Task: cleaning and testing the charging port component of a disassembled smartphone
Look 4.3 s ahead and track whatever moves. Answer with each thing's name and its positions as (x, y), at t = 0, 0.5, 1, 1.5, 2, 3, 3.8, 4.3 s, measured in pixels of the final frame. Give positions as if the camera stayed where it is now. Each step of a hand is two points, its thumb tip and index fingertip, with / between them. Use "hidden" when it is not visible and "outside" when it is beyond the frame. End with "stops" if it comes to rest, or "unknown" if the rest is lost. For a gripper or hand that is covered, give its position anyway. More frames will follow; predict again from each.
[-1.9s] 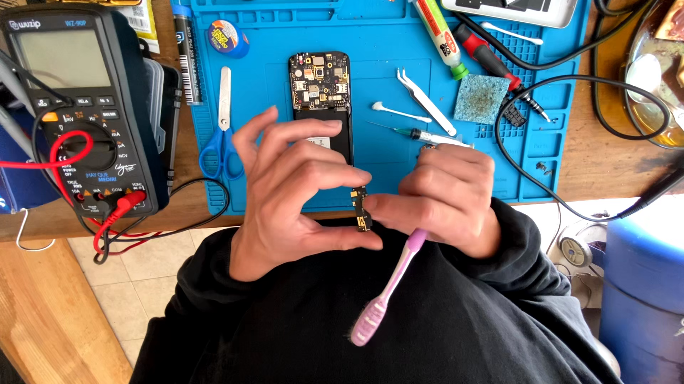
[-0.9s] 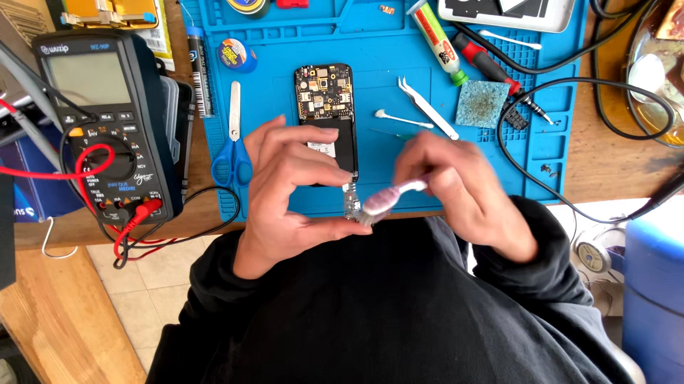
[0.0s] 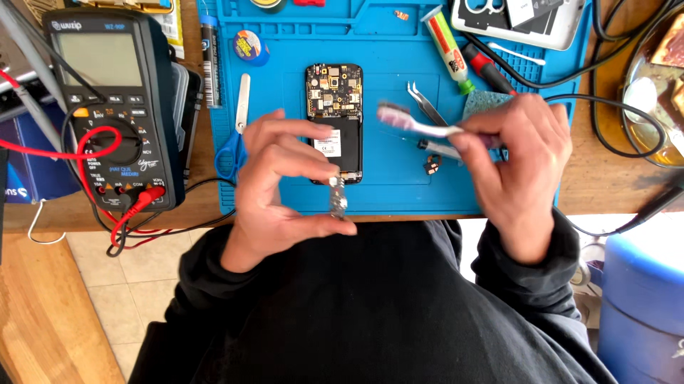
small charging port circuit board: (338, 196) (320, 187) (350, 204) (352, 203) (378, 185) (368, 165) (353, 165) (349, 163)
purple and white toothbrush: (462, 133) (430, 126) (407, 136) stops
left hand: (355, 233)/(325, 178) (330, 224)/(315, 163) (335, 221)/(359, 195) (330, 193)/(325, 201) (332, 181)/(327, 176) (320, 162)/(314, 169) (322, 162)/(338, 163) (321, 163)/(330, 157)
right hand: (454, 127)/(470, 134) (413, 133)/(431, 119) (369, 200)/(361, 186) (354, 220)/(362, 196) (375, 198)/(387, 173) (365, 168)/(373, 149) (354, 168)/(370, 149) (358, 161)/(367, 151)

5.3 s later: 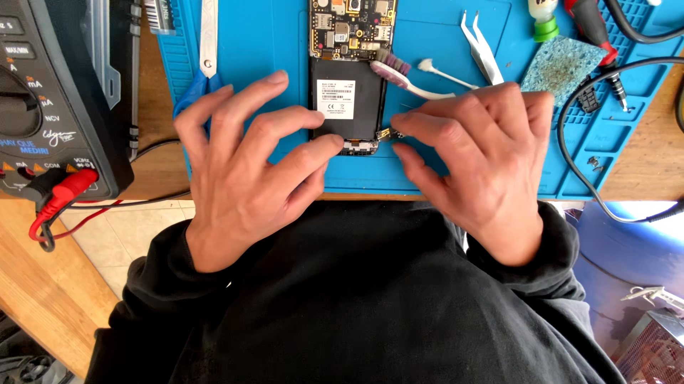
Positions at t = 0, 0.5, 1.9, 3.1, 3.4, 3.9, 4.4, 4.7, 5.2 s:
small charging port circuit board: (391, 133) hidden (375, 204) (380, 238) (374, 238) (368, 239) (365, 246) (369, 242) (371, 235)
left hand: (311, 132)/(337, 140) (327, 142)/(334, 139) (352, 205)/(355, 200) (369, 257)/(363, 221) (370, 261)/(365, 229) (371, 268)/(359, 231) (373, 267)/(362, 233) (368, 268)/(363, 232) (368, 261)/(354, 231)
right hand: (394, 139)/(402, 115) (407, 122)/(399, 121) (386, 208)/(392, 176) (395, 252)/(405, 211) (380, 248)/(395, 211) (385, 242)/(366, 235) (378, 249)/(373, 248) (378, 255)/(373, 241) (396, 239)/(387, 232)

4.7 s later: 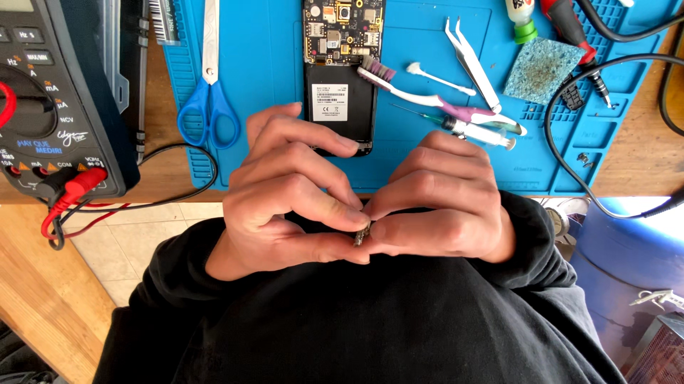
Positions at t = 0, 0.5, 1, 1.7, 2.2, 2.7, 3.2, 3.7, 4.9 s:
small charging port circuit board: (363, 230) (365, 223) (359, 185) (347, 193) (337, 194) (364, 204) (351, 197) (355, 205) (354, 209)
left hand: (363, 254)/(357, 221) (363, 248)/(349, 220) (337, 202)/(346, 204) (320, 210)/(341, 208) (331, 191)/(346, 208) (385, 242)/(357, 169) (377, 216)/(340, 175) (374, 229)/(350, 184) (374, 238)/(347, 177)
right hand: (372, 243)/(367, 229) (388, 225)/(380, 218) (359, 224)/(388, 211) (354, 224)/(397, 219) (364, 220)/(398, 199) (373, 199)/(392, 164) (368, 238)/(392, 235) (359, 240)/(391, 230) (367, 269)/(392, 222)

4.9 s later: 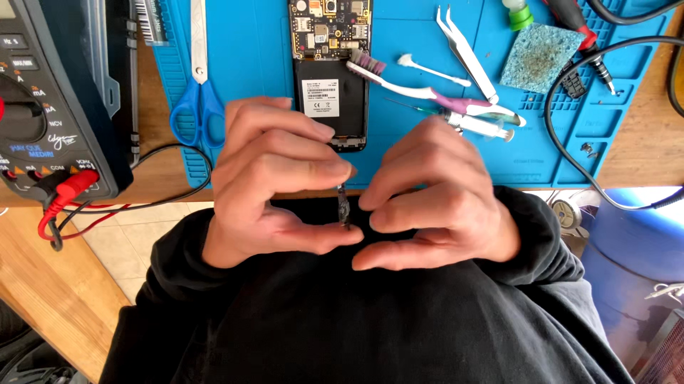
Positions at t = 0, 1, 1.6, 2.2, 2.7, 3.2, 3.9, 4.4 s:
small charging port circuit board: (343, 206) (350, 211) (359, 177) (359, 190) (360, 195) (354, 196) (364, 151) (333, 146)
left hand: (364, 236)/(335, 174) (344, 239)/(370, 180) (329, 184)/(365, 162) (339, 213)/(350, 178) (343, 221)/(334, 183) (351, 218)/(333, 183) (324, 166)/(304, 139) (308, 137)/(287, 139)
right hand: (358, 267)/(381, 219) (365, 205)/(357, 180) (363, 186)/(377, 158) (366, 202)/(372, 168) (368, 215)/(364, 174) (362, 210)/(360, 174) (373, 160)/(378, 136) (345, 154)/(347, 132)

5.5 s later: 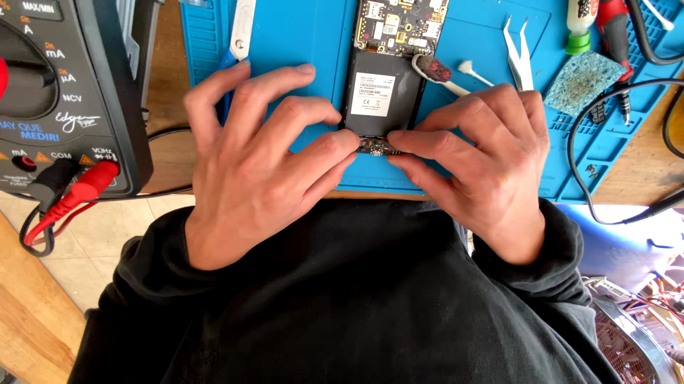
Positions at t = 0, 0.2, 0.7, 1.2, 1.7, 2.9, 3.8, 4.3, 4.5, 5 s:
left hand: (353, 119)/(342, 143) (346, 115)/(342, 145) (336, 114)/(343, 149) (336, 114)/(347, 149) (351, 117)/(352, 146) (345, 116)/(354, 146) (349, 117)/(351, 147) (356, 119)/(362, 138) (364, 126)/(372, 142) (354, 128)/(350, 145)
right hand: (390, 149)/(394, 130) (389, 150)/(393, 130) (387, 154)/(391, 129) (388, 154)/(393, 130) (388, 156)/(391, 131) (387, 155)/(391, 131) (389, 157)/(392, 133) stops

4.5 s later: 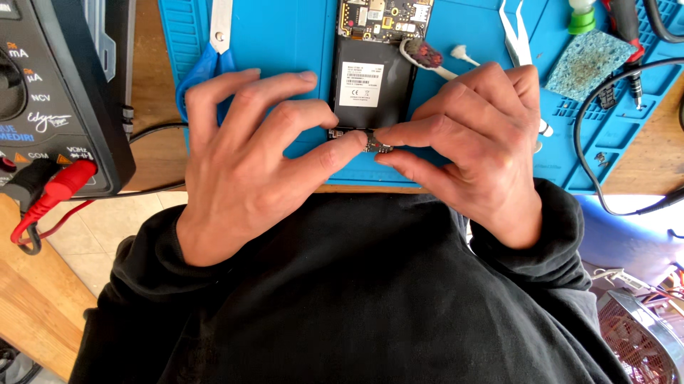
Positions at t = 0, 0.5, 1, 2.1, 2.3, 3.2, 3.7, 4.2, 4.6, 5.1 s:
left hand: (348, 117)/(357, 133) (336, 119)/(334, 137) (320, 107)/(335, 140) (331, 116)/(330, 145) (338, 123)/(327, 142) (337, 293)/(290, 274) (371, 294)/(354, 286) (387, 315)/(388, 295) (374, 310)/(382, 293) (378, 310)/(386, 295)

